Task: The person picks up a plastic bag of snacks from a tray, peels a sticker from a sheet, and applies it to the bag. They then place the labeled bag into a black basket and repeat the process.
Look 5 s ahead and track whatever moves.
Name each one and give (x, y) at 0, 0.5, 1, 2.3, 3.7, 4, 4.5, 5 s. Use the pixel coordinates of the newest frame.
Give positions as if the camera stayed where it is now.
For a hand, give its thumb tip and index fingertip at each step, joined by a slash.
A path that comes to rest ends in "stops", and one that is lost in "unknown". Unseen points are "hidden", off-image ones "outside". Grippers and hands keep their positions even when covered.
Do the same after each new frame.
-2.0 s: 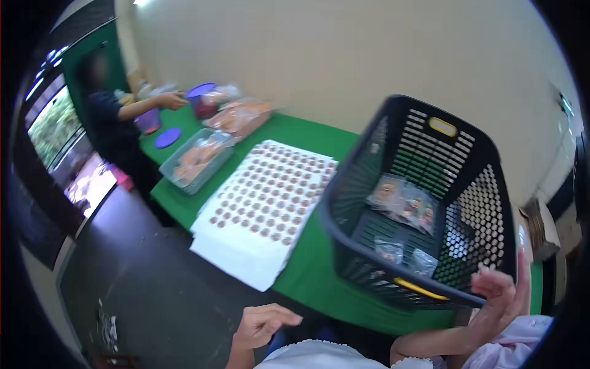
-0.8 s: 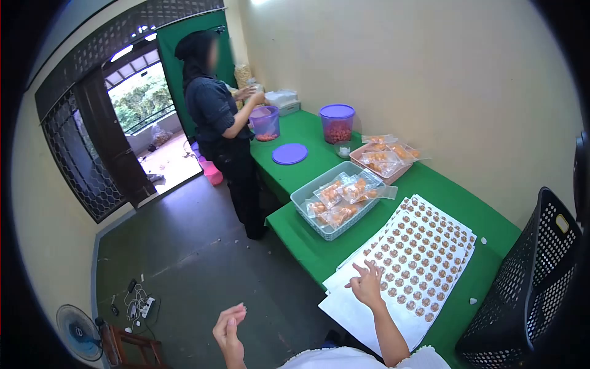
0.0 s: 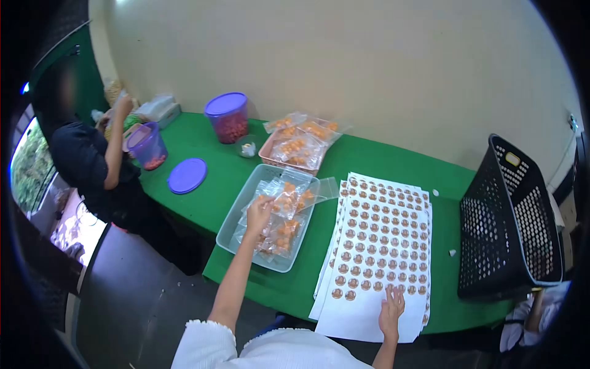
clear zip bag of orange snacks: (284, 196) (279, 186) (240, 209) (327, 283) hidden (489, 368) (489, 321) (482, 301)
round brown logo sticker: (350, 295) (350, 295) (351, 295) (350, 293) hidden outside (483, 333) (475, 311)
left hand: (274, 206)/(270, 195) (284, 200)/(278, 189) (239, 225)/(237, 213) (319, 301)/(327, 284) unknown
right hand: (383, 303)/(389, 289) (351, 321)/(359, 313) (353, 294)/(357, 293) (355, 292)/(354, 291) unknown

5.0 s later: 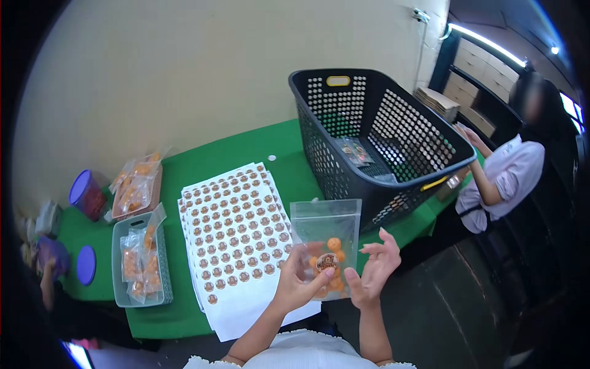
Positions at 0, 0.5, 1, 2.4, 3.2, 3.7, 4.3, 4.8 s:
clear zip bag of orange snacks: (325, 250) (349, 255) (340, 260) (325, 280) (332, 359) (372, 331) (400, 323) (355, 335)
round brown logo sticker: (326, 264) (346, 265) (342, 270) (323, 292) (327, 361) hidden hidden (354, 336)
left hand: (332, 272)/(320, 245) (355, 272)/(343, 253) (350, 276)/(334, 262) (327, 303)/(297, 281) (341, 333)/(343, 330) (390, 340)/(376, 314) (410, 326)/(404, 320) (355, 323)/(343, 326)
right hand: (345, 270)/(374, 241) (347, 266)/(342, 255) (341, 264)/(331, 257) (322, 293)/(321, 284) (338, 348)/(332, 320) (371, 313)/(367, 304) (393, 310)/(383, 304) (360, 317)/(365, 315)

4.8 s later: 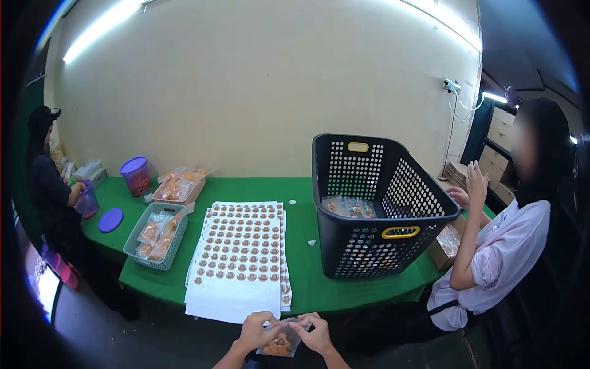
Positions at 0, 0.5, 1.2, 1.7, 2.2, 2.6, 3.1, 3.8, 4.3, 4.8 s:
clear zip bag of orange snacks: (281, 339) (243, 291) (236, 269) (251, 271) (243, 249) (232, 252) (235, 254) (230, 263) (247, 285) (331, 314)
round brown logo sticker: (280, 339) (245, 293) (236, 268) (252, 269) (243, 250) hidden hidden hidden hidden hidden
left hand: (284, 326)/(275, 325) (244, 281)/(246, 280) (233, 260)/(236, 257) (249, 261)/(250, 260) (236, 238)/(238, 234) (229, 238)/(230, 232) (224, 247)/(229, 242) (223, 261)/(221, 262) (246, 269)/(244, 270) (320, 305)/(329, 300)
right hand: (292, 325)/(299, 327) (257, 282)/(253, 277) (244, 261)/(241, 257) (254, 261)/(251, 255) (261, 244)/(263, 243) (237, 253)/(240, 252) (239, 249)/(246, 241) (237, 265)/(236, 264) (246, 276)/(245, 274) (339, 321)/(332, 305)

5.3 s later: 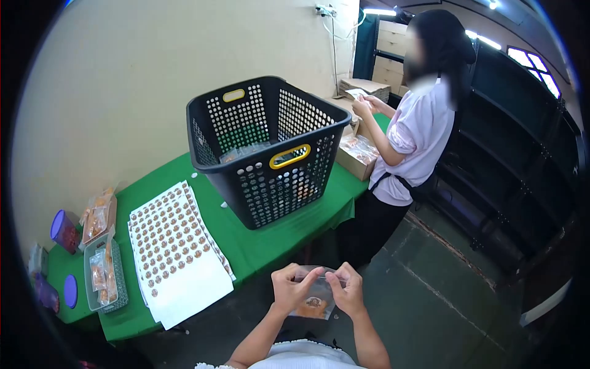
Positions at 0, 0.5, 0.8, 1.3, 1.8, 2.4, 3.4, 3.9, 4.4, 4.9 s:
clear zip bag of orange snacks: (313, 294) (350, 253) (339, 209) (345, 159) (302, 112) (272, 107) hidden hidden hidden hidden
round brown logo sticker: (314, 302) (348, 264) (340, 219) (328, 170) (315, 120) (271, 103) hidden hidden hidden hidden
left hand: (318, 268)/(312, 274) (346, 260)/(346, 256) (337, 218)/(336, 214) (335, 171)/(331, 167) (326, 140)/(304, 123) (280, 106)/(254, 107) (276, 359)/(292, 359) outside outside outside
right hand: (328, 275)/(330, 282) (365, 247)/(365, 257) (338, 222)/(341, 222) (342, 160)/(338, 170) (343, 115)/(329, 109) (343, 112)/(339, 110) (276, 221)/(276, 216) (214, 310)/(213, 309) (153, 290)/(153, 286) (152, 288)/(153, 286)

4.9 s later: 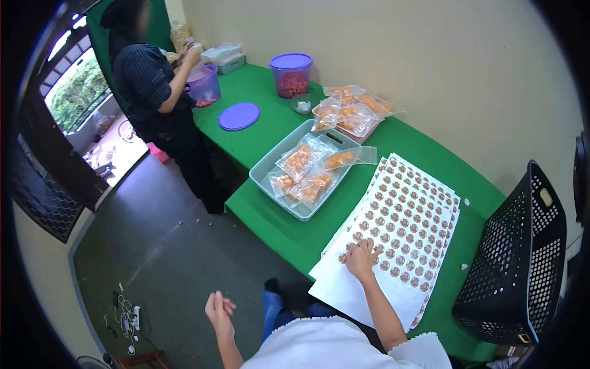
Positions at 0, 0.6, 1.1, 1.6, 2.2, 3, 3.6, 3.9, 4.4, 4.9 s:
clear zip bag of orange snacks: (349, 158) (349, 158) (354, 156) (310, 142) (371, 206) outside outside (431, 357) (432, 342) outside
round brown logo sticker: (343, 258) (343, 258) (340, 261) (383, 205) (413, 275) outside outside (421, 363) (422, 348) outside
left hand: (216, 293)/(224, 302) (291, 171)/(291, 174) (337, 169)/(340, 150) (304, 163)/(304, 143) (341, 239)/(363, 214) outside outside (413, 368)/(422, 359) (421, 342)/(422, 339) outside
right hand: (350, 254)/(352, 252) (351, 258)/(359, 261) (339, 261)/(342, 265) (378, 204)/(407, 182) (407, 285)/(415, 276) outside outside (420, 363)/(420, 359) (420, 349)/(419, 345) outside

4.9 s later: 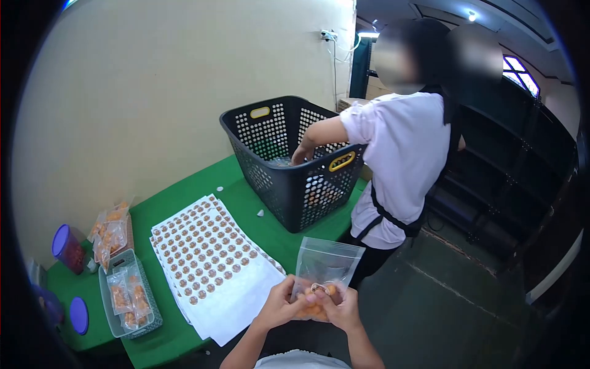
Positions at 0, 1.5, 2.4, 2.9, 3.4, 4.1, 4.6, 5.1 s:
clear zip bag of orange snacks: (324, 279) (342, 229) (342, 226) (363, 223) (366, 229) (338, 214) (347, 219) (371, 207)
round brown logo sticker: (318, 290) hidden hidden hidden hidden hidden hidden (372, 210)
left hand: (310, 293)/(310, 286) (339, 223)/(339, 222) (332, 220)/(332, 221) (365, 228)/(356, 224) (366, 229)/(363, 227) (344, 220)/(342, 218) (334, 212)/(332, 211) (355, 218)/(334, 213)
right hand: (316, 294)/(317, 291) (344, 224)/(347, 225) (348, 233)/(354, 230) (379, 228)/(372, 223) (368, 225)/(366, 223) (342, 211)/(343, 210) (356, 218)/(356, 215) (381, 195)/(378, 197)

